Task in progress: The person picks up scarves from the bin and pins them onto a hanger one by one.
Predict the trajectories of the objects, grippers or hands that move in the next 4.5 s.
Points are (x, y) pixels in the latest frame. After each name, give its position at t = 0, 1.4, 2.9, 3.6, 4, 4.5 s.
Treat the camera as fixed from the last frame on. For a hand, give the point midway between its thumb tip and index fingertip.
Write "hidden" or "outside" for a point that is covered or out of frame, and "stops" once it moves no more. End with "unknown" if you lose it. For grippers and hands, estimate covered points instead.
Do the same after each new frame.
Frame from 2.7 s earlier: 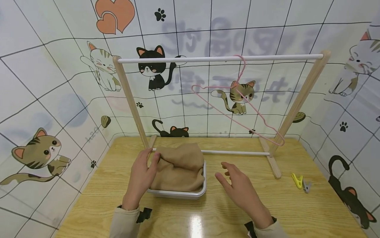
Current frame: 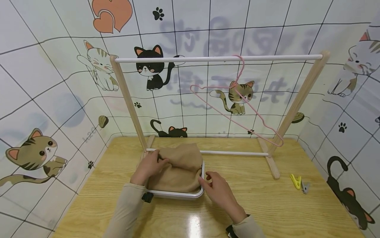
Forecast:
left hand: (167, 156) (162, 151) (164, 154) (168, 158) (175, 149) (173, 149)
right hand: (204, 176) (202, 178) (201, 178) (202, 185) stops

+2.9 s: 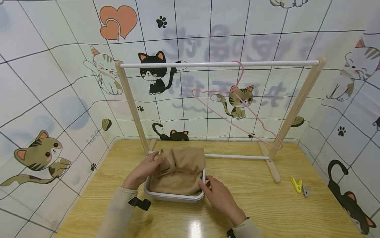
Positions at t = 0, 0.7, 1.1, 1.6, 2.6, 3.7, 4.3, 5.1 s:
left hand: (165, 156) (169, 160) (176, 151) (174, 151) (172, 150) (171, 157) (173, 154) (171, 151)
right hand: (202, 180) (203, 187) stops

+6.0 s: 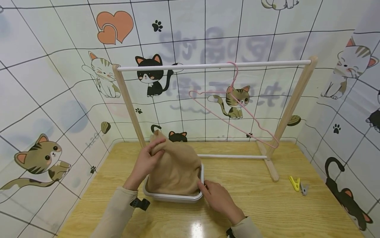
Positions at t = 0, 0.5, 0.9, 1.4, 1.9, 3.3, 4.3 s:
tan scarf: (173, 167) (173, 164) (173, 163) (173, 161) (171, 159) (174, 155) (175, 155)
left hand: (167, 145) (164, 142) (164, 138) (161, 135) (159, 133) (157, 129) (158, 128)
right hand: (203, 189) (203, 189) (203, 189) (202, 187) (199, 187) (236, 158) (263, 151)

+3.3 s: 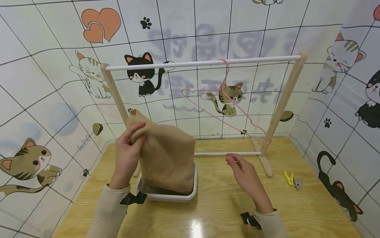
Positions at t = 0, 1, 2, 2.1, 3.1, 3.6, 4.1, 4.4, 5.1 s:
right hand: (230, 156) (255, 148) (268, 136) (269, 135) (269, 123) (264, 123) (258, 125) (255, 127) (251, 124)

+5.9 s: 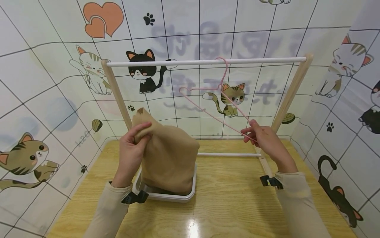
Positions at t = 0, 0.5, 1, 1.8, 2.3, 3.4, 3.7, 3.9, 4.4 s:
tan scarf: (169, 156) (168, 157) (169, 155) (175, 148) (179, 146) (182, 154) (183, 159) (183, 160) (182, 164)
pink wire hanger: (221, 105) (221, 103) (216, 112) (209, 123) (201, 124) (195, 127) (192, 132) (191, 134) (189, 135)
left hand: (154, 129) (153, 129) (152, 128) (159, 119) (166, 115) (176, 119) (178, 122) (178, 124) (177, 132)
right hand: (249, 127) (250, 127) (247, 135) (238, 145) (232, 148) (226, 153) (225, 156) (224, 157) (224, 159)

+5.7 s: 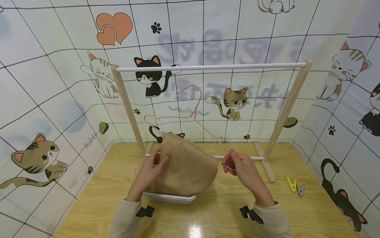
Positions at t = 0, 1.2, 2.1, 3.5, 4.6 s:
tan scarf: (184, 165) (185, 165) (178, 161) (180, 167) (194, 165)
pink wire hanger: (192, 134) (193, 133) (182, 138) (187, 137) (216, 133)
left hand: (170, 153) (169, 150) (162, 130) (147, 159) (146, 169)
right hand: (228, 158) (227, 159) (222, 168) (230, 166) (253, 167)

